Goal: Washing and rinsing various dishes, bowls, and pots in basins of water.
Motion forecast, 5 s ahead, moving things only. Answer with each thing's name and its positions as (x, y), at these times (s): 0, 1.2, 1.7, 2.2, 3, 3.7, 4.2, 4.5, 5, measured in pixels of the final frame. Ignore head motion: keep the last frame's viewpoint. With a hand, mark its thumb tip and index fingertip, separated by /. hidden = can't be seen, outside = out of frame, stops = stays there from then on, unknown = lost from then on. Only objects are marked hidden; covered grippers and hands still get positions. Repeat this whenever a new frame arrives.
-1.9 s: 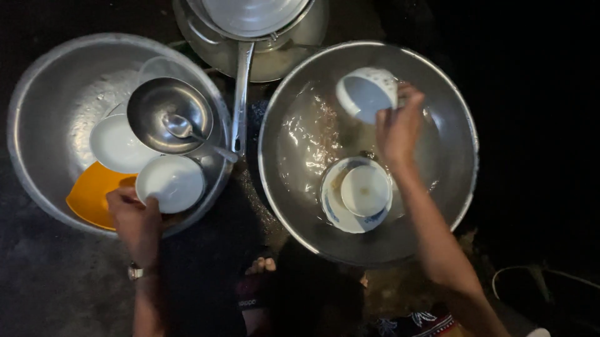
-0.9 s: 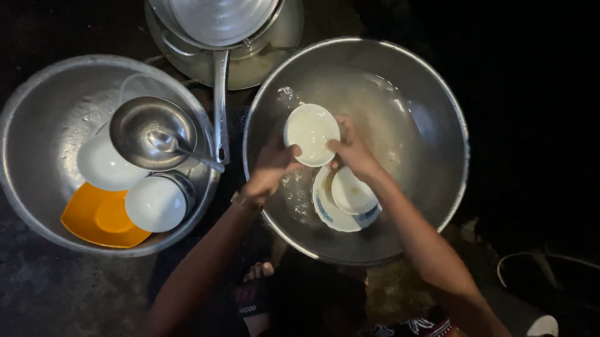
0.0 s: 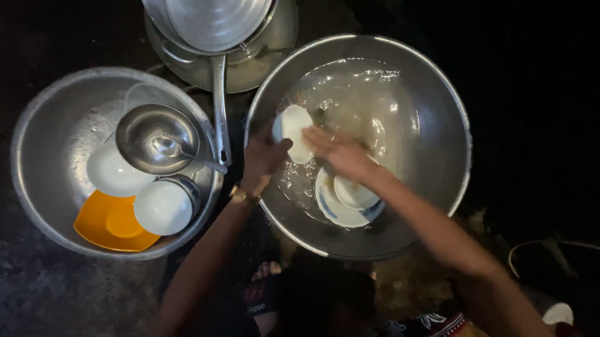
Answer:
small white rice bowl with patterned outside: (294, 134) (306, 137) (308, 145) (308, 127) (250, 159) (153, 204) (155, 209) (153, 207) (163, 206)
plain white bowl: (358, 186) (358, 186) (358, 186) (358, 186) (361, 178) (351, 153) (387, 93) (355, 103) (340, 129)
left hand: (291, 143)/(283, 122) (282, 143)/(297, 125) (287, 140)/(303, 124) (295, 144)/(282, 123) (239, 171)/(220, 151) (130, 220)/(126, 218) (132, 218)/(117, 219) (142, 198)/(114, 192) (328, 147)/(336, 139)
right hand: (328, 157)/(299, 137) (320, 134)/(314, 109) (319, 135)/(312, 126) (321, 130)/(318, 120) (363, 163)/(359, 143) (362, 157)/(355, 153) (397, 105)/(416, 91) (369, 115)/(377, 91) (358, 140)/(357, 119)

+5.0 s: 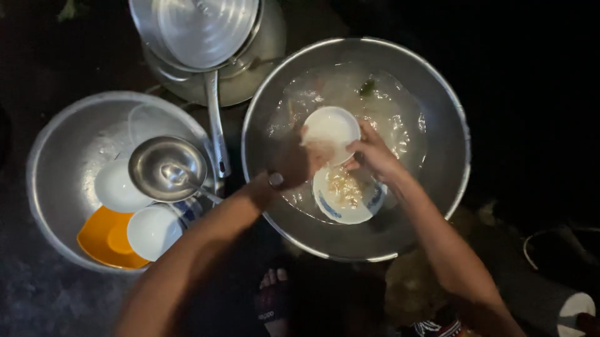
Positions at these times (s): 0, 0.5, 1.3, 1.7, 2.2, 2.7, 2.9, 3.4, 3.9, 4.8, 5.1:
plain white bowl: (331, 135) (327, 131) (283, 132) (108, 163) (92, 182) (123, 190) stops
large white bowl with blue rim pattern: (350, 187) (350, 187) (349, 178) (347, 178) (345, 171) (346, 105) (347, 90) (350, 104) (345, 118) (189, 166) (5, 197)
left hand: (319, 154)/(327, 145) (303, 145)/(302, 131) (278, 148)/(260, 115) (109, 188)/(112, 174) (86, 207)/(83, 204) (122, 185)/(92, 181) (222, 153)/(201, 133) (319, 108)/(318, 98) (362, 146)/(369, 125) (165, 220)/(145, 174) (0, 242)/outside
right hand: (349, 145)/(348, 123) (345, 143)/(346, 119) (361, 160)/(359, 137) (365, 158)/(370, 143) (365, 141)/(367, 148) (386, 95)/(394, 87) (385, 89)/(392, 74) (381, 90)/(390, 73) (381, 109)/(385, 95) (243, 145)/(216, 139) (159, 197)/(120, 189)

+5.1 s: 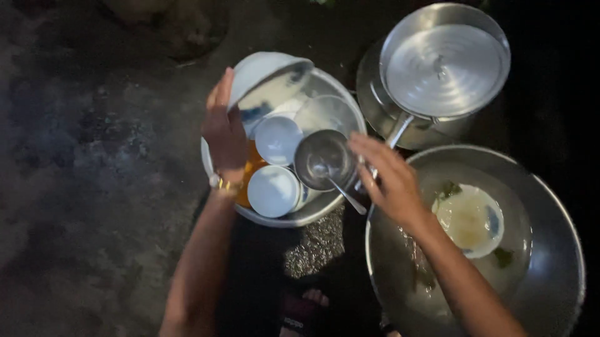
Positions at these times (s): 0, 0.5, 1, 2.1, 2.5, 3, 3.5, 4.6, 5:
large white bowl with blue rim pattern: (267, 86) (254, 99) (257, 102) (306, 118) stops
white bowl with blue rim and centre motif: (467, 221) (467, 221) (467, 221) (456, 249) (467, 247) (446, 248) (448, 249) (462, 244) (451, 244)
left hand: (239, 109)/(233, 74) (231, 98)/(238, 77) (233, 104)/(232, 89) (427, 258)/(443, 239) (410, 254)/(419, 233) (409, 234)/(434, 228) (405, 239)/(425, 236) (420, 243)/(439, 240) (410, 224)/(430, 218)
right hand: (359, 167)/(354, 143) (356, 197)/(343, 185) (505, 244)/(515, 236) (501, 270)/(522, 266) (505, 274)/(526, 268) (492, 268)/(507, 257) (496, 268)/(510, 255) (501, 268)/(517, 257) (490, 267)/(505, 259)

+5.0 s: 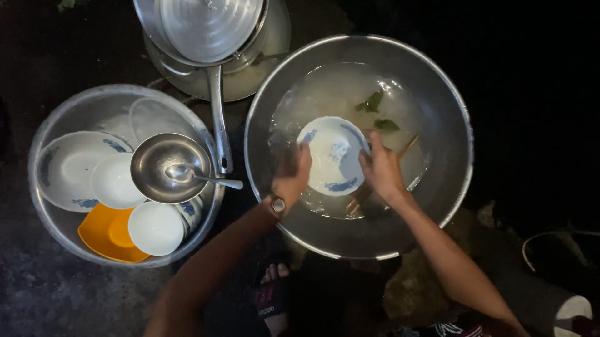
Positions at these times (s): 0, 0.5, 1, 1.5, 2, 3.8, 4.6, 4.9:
white bowl with blue rim and centre motif: (333, 155) (334, 156) (327, 159) (323, 153) (64, 147) (79, 176) stops
wooden chopsticks: (384, 173) (384, 173) (384, 173) (384, 173) (384, 173) (219, 140) (110, 182) (130, 192)
left hand: (293, 165)/(304, 148) (301, 176)/(302, 165) (323, 185)/(317, 169) (290, 176)/(290, 158) (63, 196)/(8, 166) (238, 161)/(232, 143) (109, 202)/(74, 188) (248, 183)/(262, 175)
right hand: (362, 154)/(367, 139) (362, 154)/(367, 137) (357, 158)/(360, 142) (336, 162)/(340, 150) (315, 165)/(313, 150) (337, 194)/(339, 174) (378, 150)/(379, 146) (341, 187)/(340, 175)

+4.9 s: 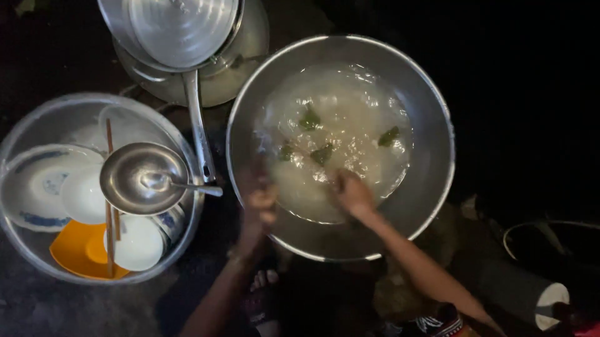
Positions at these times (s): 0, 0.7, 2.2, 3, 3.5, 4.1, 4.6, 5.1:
pair of wooden chopsticks: (314, 164) (321, 204) (71, 208) (112, 197) stops
small bunch of wooden chopsticks: hidden hidden hidden hidden (337, 130) (320, 133) (344, 120) (334, 115)
left hand: (242, 184)/(256, 175) (327, 219)/(333, 213) (121, 228)/(112, 217) (320, 183)/(315, 166) (314, 174)/(307, 155) (318, 172)/(319, 169) (300, 161)/(308, 148) (298, 145)/(303, 134)
right hand: (337, 186)/(336, 174) (337, 209)/(330, 221) (126, 230)/(117, 208) (353, 162)/(355, 153) (336, 139)/(335, 140) (317, 145)/(321, 142) (337, 127)/(339, 120) (339, 125)/(341, 116)

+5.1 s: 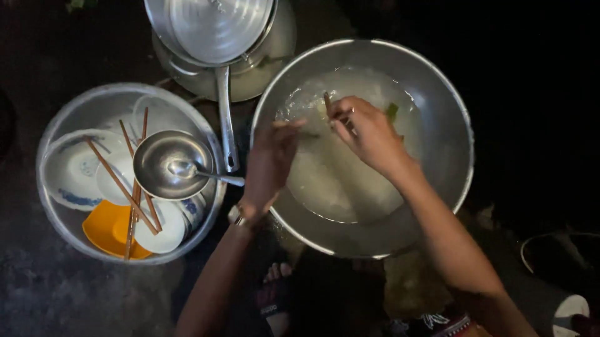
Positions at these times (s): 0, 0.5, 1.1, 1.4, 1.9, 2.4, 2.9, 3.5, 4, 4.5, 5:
small bunch of wooden chopsticks: (334, 112) (368, 98) (343, 106) (332, 100) (224, 196) (128, 149) (121, 176) stops
left hand: (296, 139)/(301, 129) (294, 152)/(297, 148) (52, 258)/(59, 258) outside (178, 173)/(187, 159) (97, 167)/(94, 148) (116, 146)/(101, 132) (308, 164)/(306, 145) (289, 170)/(288, 152) (302, 150)/(302, 148) (328, 175)/(327, 174)
right hand: (336, 120)/(338, 111) (351, 115)/(356, 104) (326, 120)/(330, 111) (309, 122)/(314, 115) (210, 195)/(205, 183) (110, 171)/(112, 167) (237, 115)/(231, 101) (342, 157)/(351, 163) (303, 176)/(312, 173) (321, 168)/(323, 168) (319, 179)/(326, 184)

